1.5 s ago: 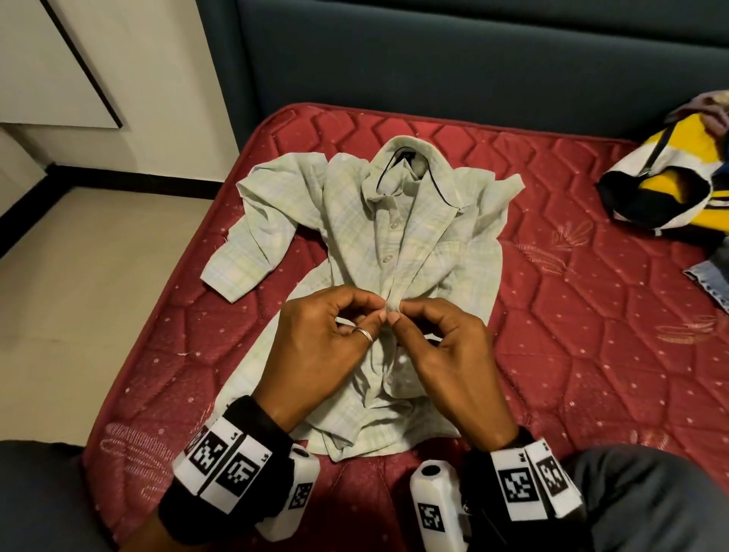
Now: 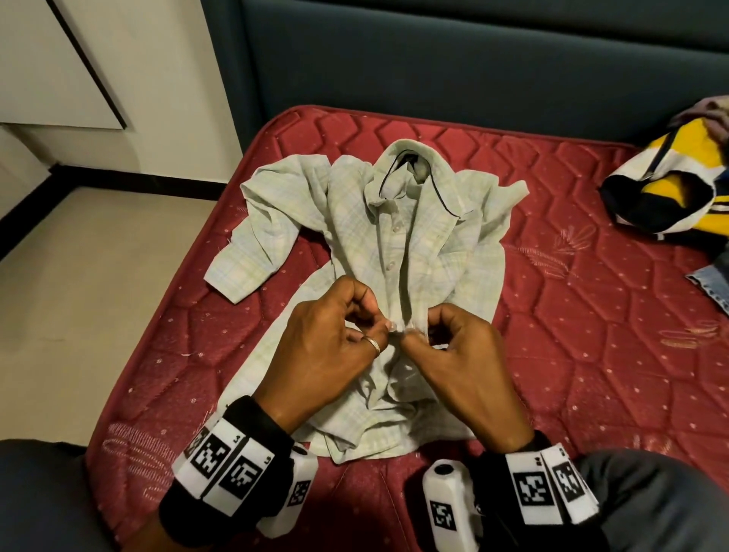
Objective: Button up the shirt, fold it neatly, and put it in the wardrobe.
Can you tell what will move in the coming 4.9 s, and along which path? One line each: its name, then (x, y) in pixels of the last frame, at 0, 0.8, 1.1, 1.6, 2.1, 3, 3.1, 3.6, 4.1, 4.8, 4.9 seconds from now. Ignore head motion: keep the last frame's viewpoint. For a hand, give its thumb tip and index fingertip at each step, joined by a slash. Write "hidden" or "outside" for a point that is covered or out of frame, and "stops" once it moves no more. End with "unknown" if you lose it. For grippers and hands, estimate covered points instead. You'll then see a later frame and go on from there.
left hand: (389, 324)/(376, 314) (393, 326)/(375, 315) (393, 326)/(376, 315) (393, 325)/(376, 315) (389, 322)/(373, 315) (395, 330)/(421, 296) (402, 327)/(415, 305) (398, 323)/(401, 315) (407, 317)/(411, 318) (404, 351)/(407, 333) (407, 367)/(418, 351)
right hand: (402, 328)/(414, 342) (414, 310)/(414, 321) (409, 314)/(416, 329) (399, 326)/(403, 335) (399, 326)/(395, 316) (402, 330)/(405, 319) (405, 328)/(406, 320) (412, 332)/(414, 331) (413, 327)/(420, 338) (422, 312)/(421, 333) (424, 304)/(421, 337)

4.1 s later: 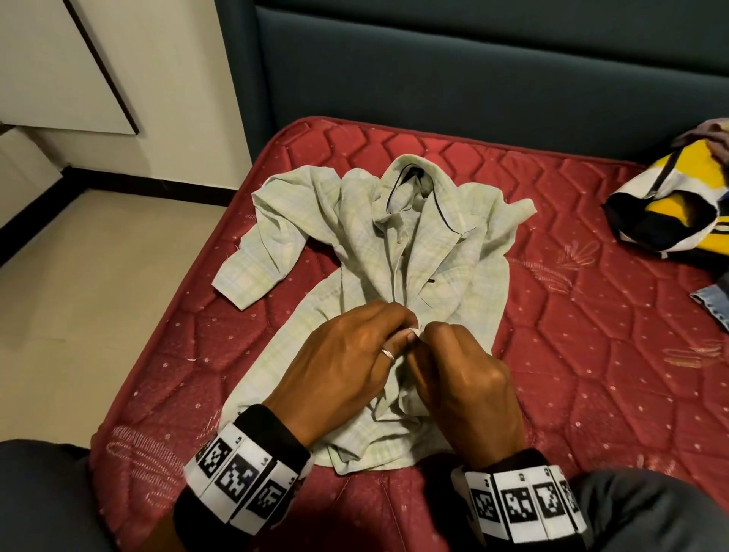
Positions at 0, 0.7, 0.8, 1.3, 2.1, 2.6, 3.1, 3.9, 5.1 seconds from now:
pale green checked shirt: (395, 295) (396, 301) (396, 304) (396, 315) (400, 297) (404, 305) (400, 312) (406, 314) (401, 305)
left hand: (414, 329)/(417, 330) (410, 362)/(413, 345) (412, 379)/(423, 363) (424, 411)/(433, 387) (406, 332)/(407, 324) (400, 325)/(383, 329) (371, 319)/(366, 310) (377, 324)/(371, 312) (395, 336)/(401, 324)
right hand: (419, 339)/(426, 350) (429, 324)/(427, 345) (430, 316)/(427, 349) (429, 346)/(434, 350) (443, 347)/(438, 350) (447, 344)/(446, 334) (425, 357)/(432, 357) (461, 312)/(462, 303) (404, 334)/(409, 344)

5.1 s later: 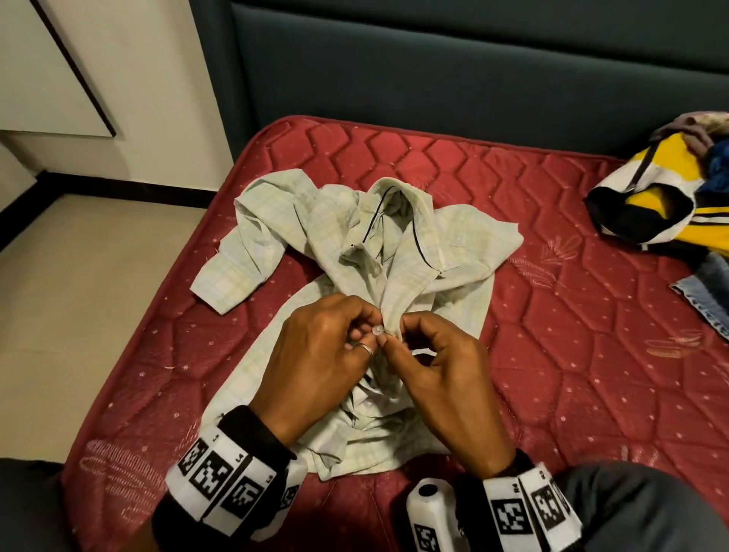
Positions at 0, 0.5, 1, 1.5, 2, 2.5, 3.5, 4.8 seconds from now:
pale green checked shirt: (382, 305) (383, 306) (381, 307) (383, 308) (384, 308) (382, 306) (381, 305) (376, 326)
left hand: (377, 337)/(382, 324) (378, 334)/(384, 323) (383, 335)/(381, 328) (378, 339)/(386, 331) (382, 331)/(385, 322) (367, 334)/(398, 323) (395, 311)/(390, 332) (413, 399)/(401, 403)
right hand: (385, 335)/(391, 345) (398, 327)/(391, 328) (389, 337)/(384, 325) (388, 336)/(392, 333) (391, 340)/(394, 324) (396, 334)/(402, 326) (374, 362)/(375, 351) (417, 319)/(422, 338)

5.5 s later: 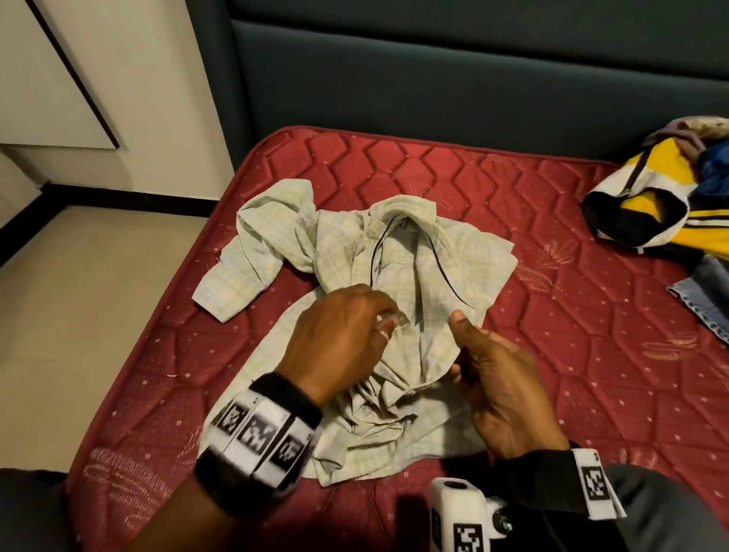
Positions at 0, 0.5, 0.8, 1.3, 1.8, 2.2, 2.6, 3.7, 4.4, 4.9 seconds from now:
pale green checked shirt: (393, 339) (407, 342) (395, 341) (384, 334) (383, 329) stops
left hand: (400, 317)/(401, 313) (393, 332)/(402, 331) (409, 342)/(406, 329) (363, 331)/(368, 316) (384, 347)/(383, 325) (391, 342)/(389, 329) (390, 342)/(391, 322) (381, 334)/(386, 326) (380, 345)/(384, 322) (389, 346)/(398, 317)
right hand: (449, 315)/(441, 330) (450, 325)/(456, 344) (436, 335)/(444, 350) (429, 332)/(435, 342) (404, 340)/(407, 353) (401, 348)/(413, 364) (404, 343)/(418, 354) (393, 340)/(391, 337) (390, 354)/(391, 342) (388, 350)/(394, 348)

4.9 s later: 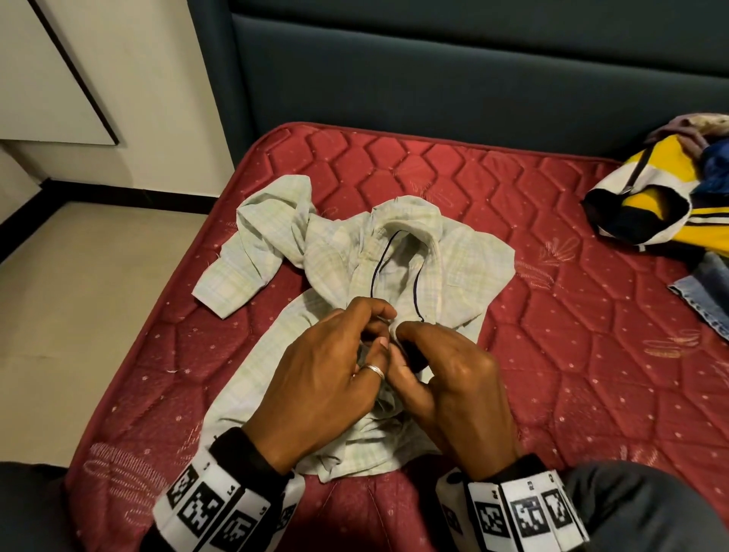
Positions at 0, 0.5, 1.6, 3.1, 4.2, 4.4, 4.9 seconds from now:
left hand: (390, 342)/(400, 312) (395, 344)/(393, 311) (372, 322)/(354, 316) (371, 324)/(374, 306) (397, 318)/(410, 327) (392, 314)/(404, 323) (392, 324)/(404, 338)
right hand: (389, 346)/(395, 344) (392, 348)/(395, 347) (390, 336)/(389, 329) (445, 330)/(444, 330) (407, 328)/(406, 330) (402, 334)/(403, 334) (401, 344)/(404, 337)

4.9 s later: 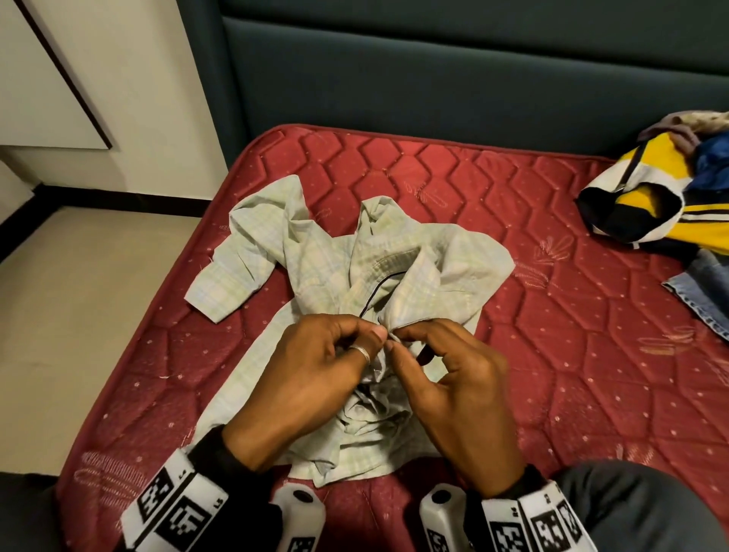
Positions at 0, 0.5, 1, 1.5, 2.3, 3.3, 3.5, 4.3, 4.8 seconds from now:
pale green checked shirt: (376, 320) (377, 319) (373, 321) (373, 319) (373, 317) (381, 331) (356, 334) (316, 336) (301, 347)
left hand: (384, 326)/(396, 341) (398, 348)/(405, 347) (404, 348)/(413, 350) (404, 343)/(410, 348) (396, 351)/(397, 361) (349, 294)/(350, 282) (311, 129)/(316, 113) (78, 274)/(67, 269) (225, 359)/(234, 367)
right hand: (393, 346)/(396, 339) (400, 348)/(410, 351) (409, 354)/(417, 357) (410, 346)/(414, 350) (395, 360)/(398, 348) (436, 295)/(439, 258) (459, 239)/(442, 214) (379, 345)/(377, 339) (369, 376)/(373, 365)

